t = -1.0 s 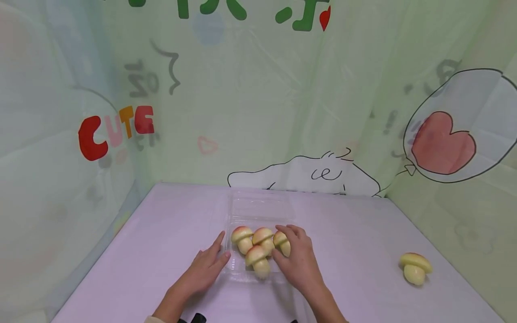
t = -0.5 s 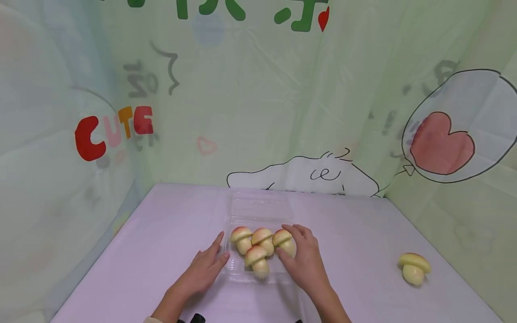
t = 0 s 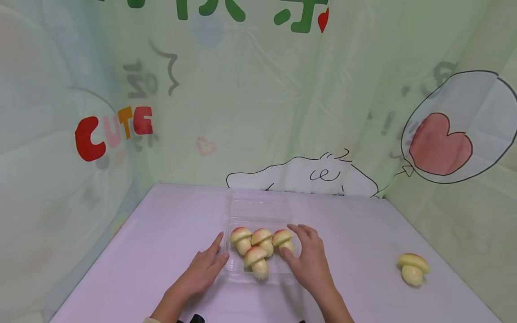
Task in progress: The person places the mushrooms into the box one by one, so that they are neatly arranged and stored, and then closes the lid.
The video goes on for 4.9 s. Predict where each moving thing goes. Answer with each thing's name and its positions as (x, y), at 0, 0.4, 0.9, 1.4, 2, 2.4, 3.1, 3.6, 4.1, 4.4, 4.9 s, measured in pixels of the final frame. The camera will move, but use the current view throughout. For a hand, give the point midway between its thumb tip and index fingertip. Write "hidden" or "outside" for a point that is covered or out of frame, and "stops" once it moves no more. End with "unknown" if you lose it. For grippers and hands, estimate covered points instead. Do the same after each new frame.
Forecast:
right hand: (296, 237) (302, 236) (314, 236) (328, 237) (350, 239) (360, 244) (375, 246) (387, 249) (405, 256) (412, 260) (420, 264)

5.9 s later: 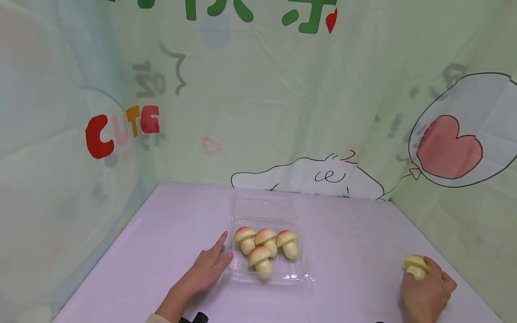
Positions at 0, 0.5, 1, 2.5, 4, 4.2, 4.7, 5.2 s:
toy mushroom with red-tinged cap: (418, 267) (409, 261) (399, 255) (373, 242) (339, 238) (334, 238) (318, 239) (301, 244)
right hand: (430, 269) (421, 261) (411, 255) (386, 241) (351, 237) (347, 237) (331, 239) (315, 244)

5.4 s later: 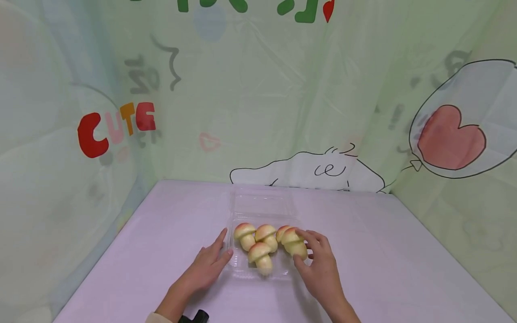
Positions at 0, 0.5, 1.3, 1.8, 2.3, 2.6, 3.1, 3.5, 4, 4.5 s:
toy mushroom with red-tinged cap: (296, 243) (288, 251) (284, 256) stops
right hand: (309, 242) (300, 249) (298, 253) (297, 255) (310, 242) (316, 236) (318, 231) (314, 227) (309, 223) (308, 220)

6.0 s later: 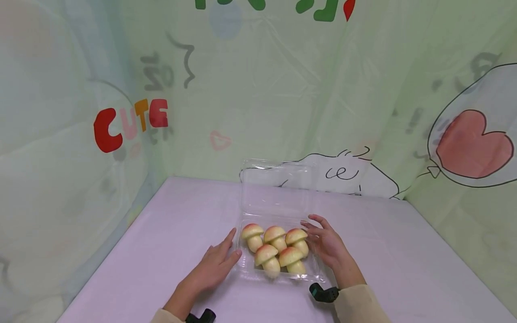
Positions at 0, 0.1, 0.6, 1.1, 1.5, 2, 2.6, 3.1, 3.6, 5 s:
clear plastic box with hinged lid: (277, 231) (277, 232) (279, 234) (280, 244) (278, 247) stops
right hand: (319, 223) (319, 223) (321, 224) (324, 224) (325, 226) (321, 227) (321, 226) (328, 231) (329, 239) (333, 265)

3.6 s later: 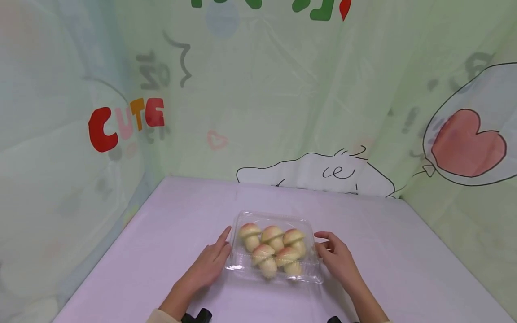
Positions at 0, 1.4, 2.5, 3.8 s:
left hand: (242, 235) (245, 242) (244, 246) unknown
right hand: (326, 238) (330, 264) (330, 263) unknown

